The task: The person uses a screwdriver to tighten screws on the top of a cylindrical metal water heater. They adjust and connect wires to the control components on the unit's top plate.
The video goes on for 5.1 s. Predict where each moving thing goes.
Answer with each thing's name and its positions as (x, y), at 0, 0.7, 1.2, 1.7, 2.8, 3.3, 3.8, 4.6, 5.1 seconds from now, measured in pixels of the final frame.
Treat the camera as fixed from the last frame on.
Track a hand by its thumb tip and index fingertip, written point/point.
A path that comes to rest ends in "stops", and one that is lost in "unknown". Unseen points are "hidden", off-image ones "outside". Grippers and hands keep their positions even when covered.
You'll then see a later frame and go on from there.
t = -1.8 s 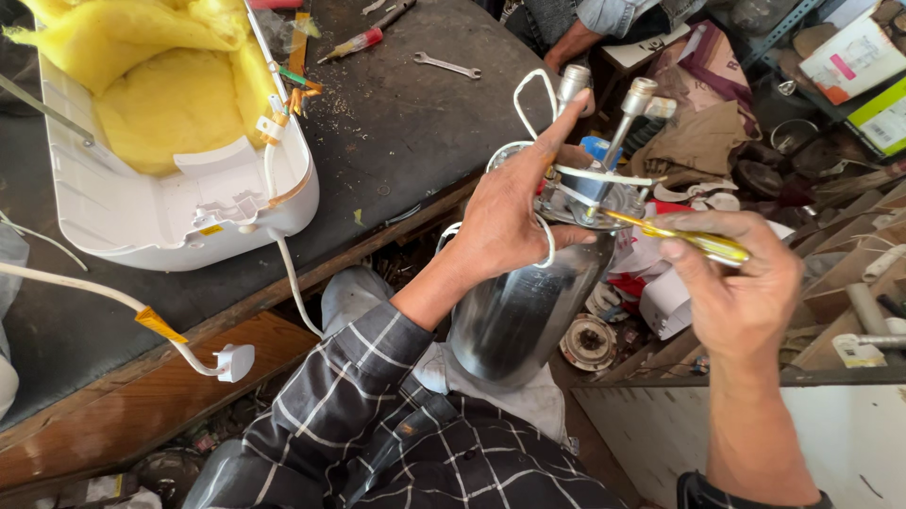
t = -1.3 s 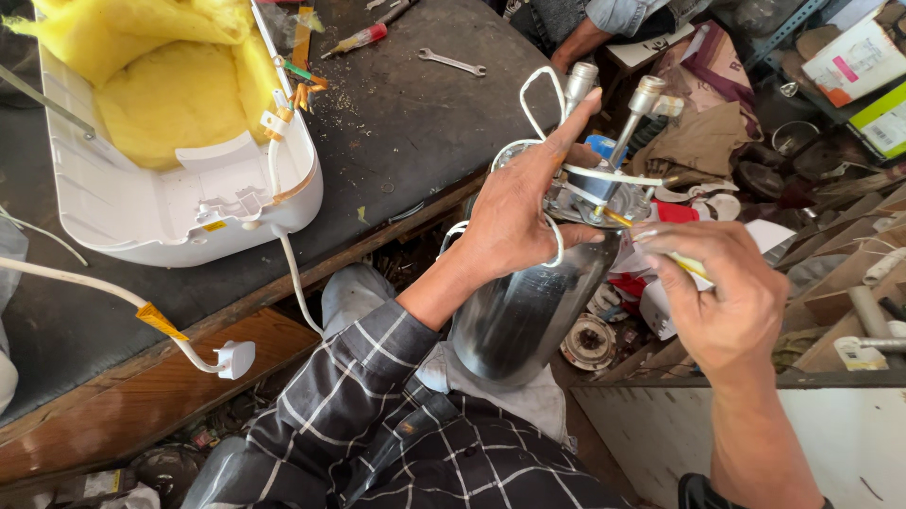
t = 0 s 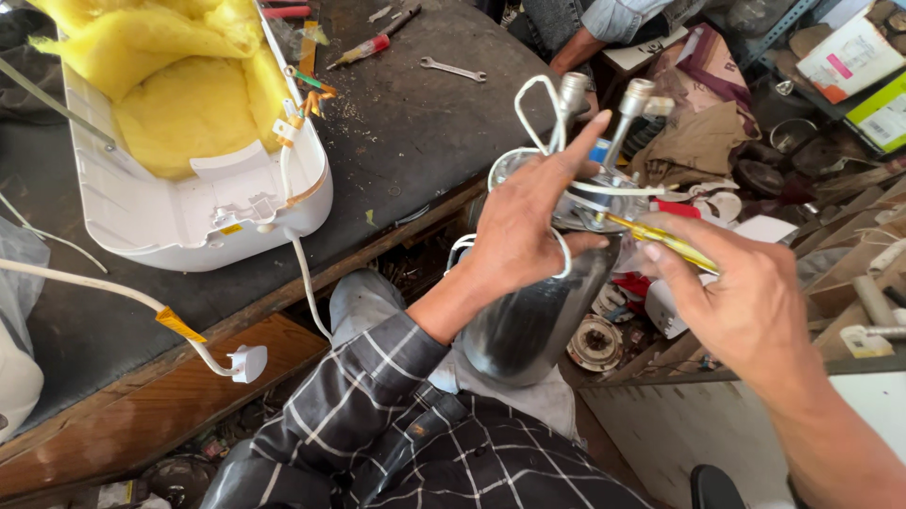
cylindrical steel water heater tank: (541, 280) (547, 287) (549, 290) (557, 291) (552, 283) (553, 282) (549, 275) (525, 279) (518, 286)
yellow screwdriver: (665, 242) (673, 262) (674, 256) (706, 260) (628, 189) (652, 193) (642, 208) (617, 261) (620, 255)
left hand: (604, 254)/(596, 114) (603, 277)/(613, 151) (605, 277)/(618, 153) (617, 283)/(633, 148) (613, 288)/(620, 150) (624, 297)/(622, 159) (593, 327)/(583, 204) (479, 304)/(450, 230) (450, 286)/(443, 243)
right hand: (655, 249)/(653, 218) (664, 266)/(649, 241) (685, 254)/(664, 239) (708, 268)/(690, 246) (612, 245)/(600, 177) (634, 248)/(621, 199) (641, 271)/(624, 214) (597, 308)/(602, 274) (595, 290)/(599, 266)

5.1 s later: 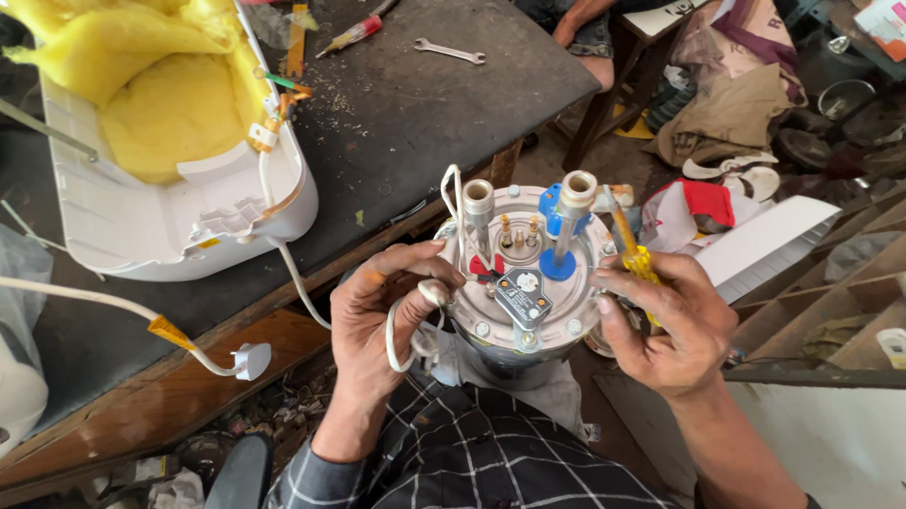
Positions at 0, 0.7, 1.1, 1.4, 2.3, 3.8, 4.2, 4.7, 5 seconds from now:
cylindrical steel water heater tank: (521, 288) (515, 292) (514, 293) (515, 296) (523, 294) (504, 293) (512, 290) (502, 289) (487, 295)
yellow screwdriver: (634, 257) (647, 255) (630, 259) (642, 252) (668, 227) (634, 227) (635, 220) (597, 229) (578, 235)
left hand: (444, 293)/(438, 246) (354, 230)/(358, 221) (434, 86)/(455, 127) outside/(533, 6) (641, 67)/(605, 49) (441, 353)/(438, 307) (529, 289)/(529, 226) (534, 318)/(474, 253) (497, 340)/(431, 227)
right hand: (605, 294)/(609, 270) (608, 294)/(615, 270) (597, 301)/(602, 273) (599, 300)/(612, 263) (613, 286)/(637, 234) (587, 286)/(601, 236) (599, 274)/(604, 227) (569, 287)/(571, 248) (555, 290)/(554, 255)

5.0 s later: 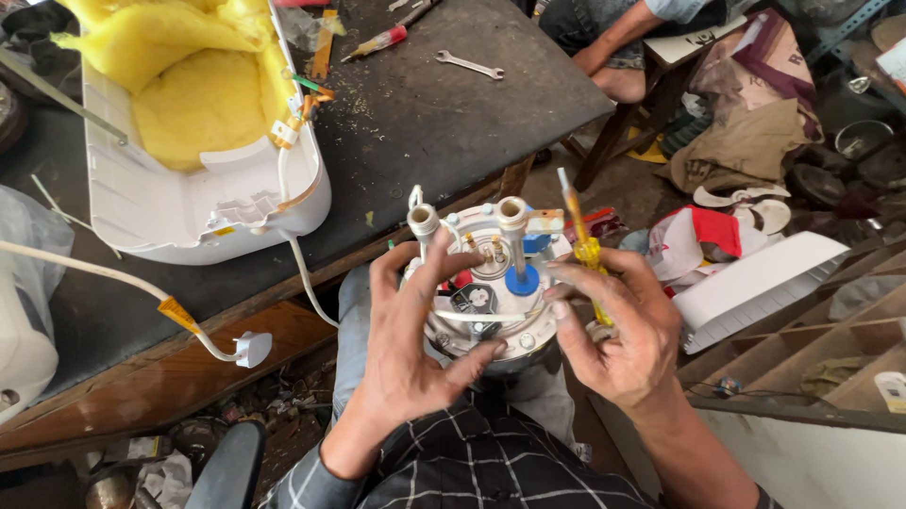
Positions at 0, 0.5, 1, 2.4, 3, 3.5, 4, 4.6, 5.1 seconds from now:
cylindrical steel water heater tank: (493, 300) (499, 297) (518, 303) (529, 296) (530, 296) (529, 299) (532, 297) (536, 298) (543, 298)
yellow screwdriver: (586, 249) (596, 245) (562, 287) (585, 203) (571, 195) (605, 189) (591, 203) (609, 164) (580, 168)
black thermostat with white wires: (474, 303) (474, 303) (514, 310) (553, 253) (564, 252) (555, 262) (573, 259) (586, 231) (590, 231)
left hand: (499, 345)/(443, 230) (525, 344)/(442, 213) (549, 349)/(453, 218) (535, 289)/(460, 168) (518, 275)/(466, 167) (546, 281)/(479, 169) (538, 262)/(489, 155) (545, 288)/(445, 167) (553, 303)/(474, 166)
right hand: (559, 301)/(561, 266) (572, 295)/(573, 262) (545, 347)/(533, 297) (590, 253)/(568, 226) (570, 271)/(565, 210) (591, 251)/(582, 206) (574, 283)/(565, 223) (604, 233)/(593, 176) (611, 242)/(587, 207)

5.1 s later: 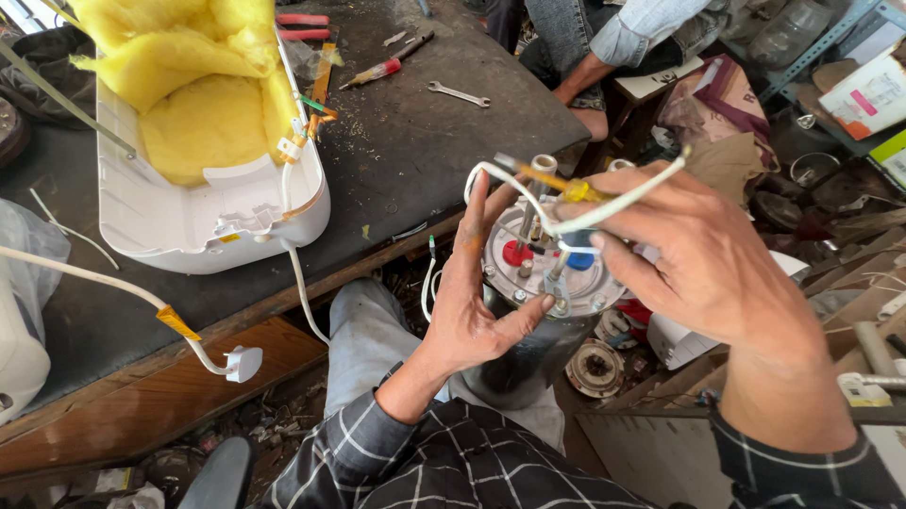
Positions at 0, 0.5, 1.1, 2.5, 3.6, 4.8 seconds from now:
cylindrical steel water heater tank: (538, 303) (524, 308) (524, 308) (514, 301) (506, 297) (502, 308)
yellow screwdriver: (566, 185) (568, 223) (570, 265) (556, 184) (541, 189) (555, 266)
black thermostat with white wires: (580, 233) (577, 256) (547, 275) (523, 234) (504, 220) (502, 227)
left hand: (548, 306)/(475, 182) (485, 269)/(436, 173) (474, 284)/(475, 174) (529, 305)/(489, 183) (511, 285)/(467, 156) (499, 267)/(482, 147)
right hand: (596, 250)/(574, 219) (598, 270)/(588, 246) (563, 299)/(588, 292) (547, 220)/(557, 200) (523, 218)/(545, 198) (533, 257)/(563, 250)

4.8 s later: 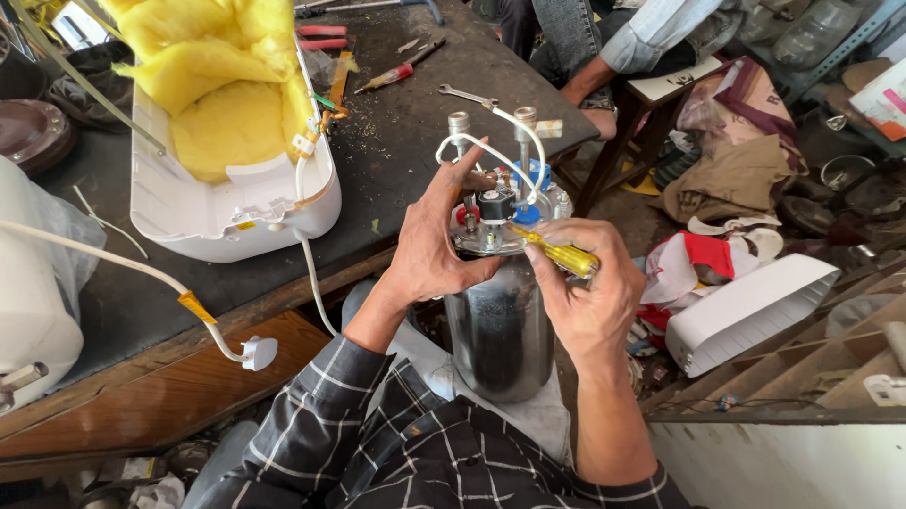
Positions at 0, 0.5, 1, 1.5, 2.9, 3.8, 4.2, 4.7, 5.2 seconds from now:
yellow screwdriver: (552, 250) (551, 243) (533, 275) (520, 289) (556, 255) (569, 204) (575, 201) (570, 226) (564, 224)
left hand: (501, 255)/(482, 137) (498, 251)/(483, 135) (499, 256)/(478, 143) (495, 277)/(466, 155) (498, 265)/(458, 143) (495, 255)/(470, 136) (496, 257)/(476, 142) (511, 241)/(489, 131) (524, 237)/(498, 130)
right hand: (531, 243)/(560, 235) (532, 241)/(558, 226) (517, 272)/(523, 262) (511, 295)/(513, 285) (532, 252)/(567, 238) (554, 210)/(594, 190) (560, 207)/(597, 185) (552, 223)/(591, 213) (545, 220)/(579, 212)

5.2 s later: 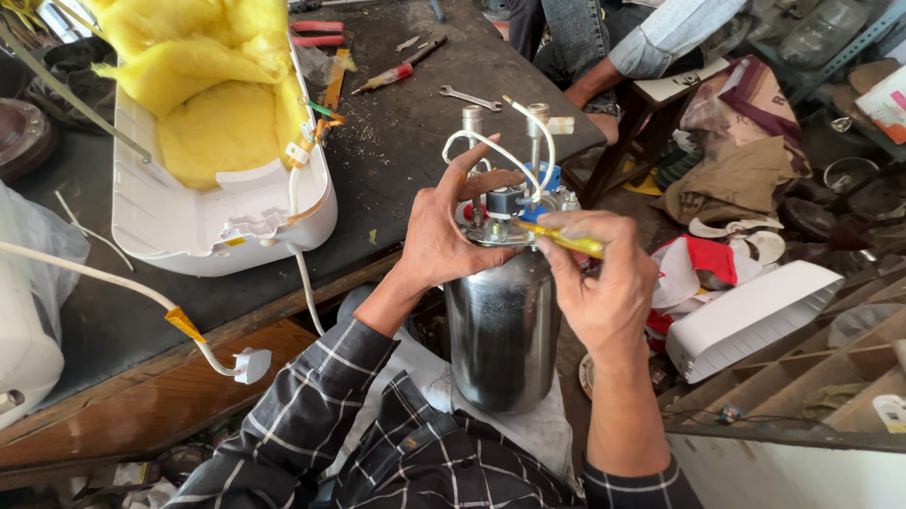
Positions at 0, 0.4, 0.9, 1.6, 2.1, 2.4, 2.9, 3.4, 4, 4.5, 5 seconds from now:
yellow screwdriver: (559, 238) (542, 252) (533, 268) (532, 271) (533, 272) (629, 275) (601, 197) (533, 209) (529, 245) (579, 300) (583, 322)
left hand: (518, 247)/(491, 136) (518, 244)/(490, 134) (509, 249)/(487, 133) (510, 250)/(486, 135) (510, 256)/(488, 141) (507, 255)/(481, 143) (502, 266)/(491, 143) (491, 271)/(483, 141) (492, 288)/(472, 158) (530, 317)/(497, 210) (528, 348)/(497, 256)
right hand: (540, 232)/(575, 225) (519, 247)/(544, 238) (512, 255)/(536, 255) (506, 267)/(529, 256) (507, 273)/(533, 262) (618, 282)/(670, 267) (568, 187)/(564, 181) (515, 222)/(506, 192) (519, 239)/(509, 226) (551, 274)/(548, 262) (557, 314)/(542, 288)

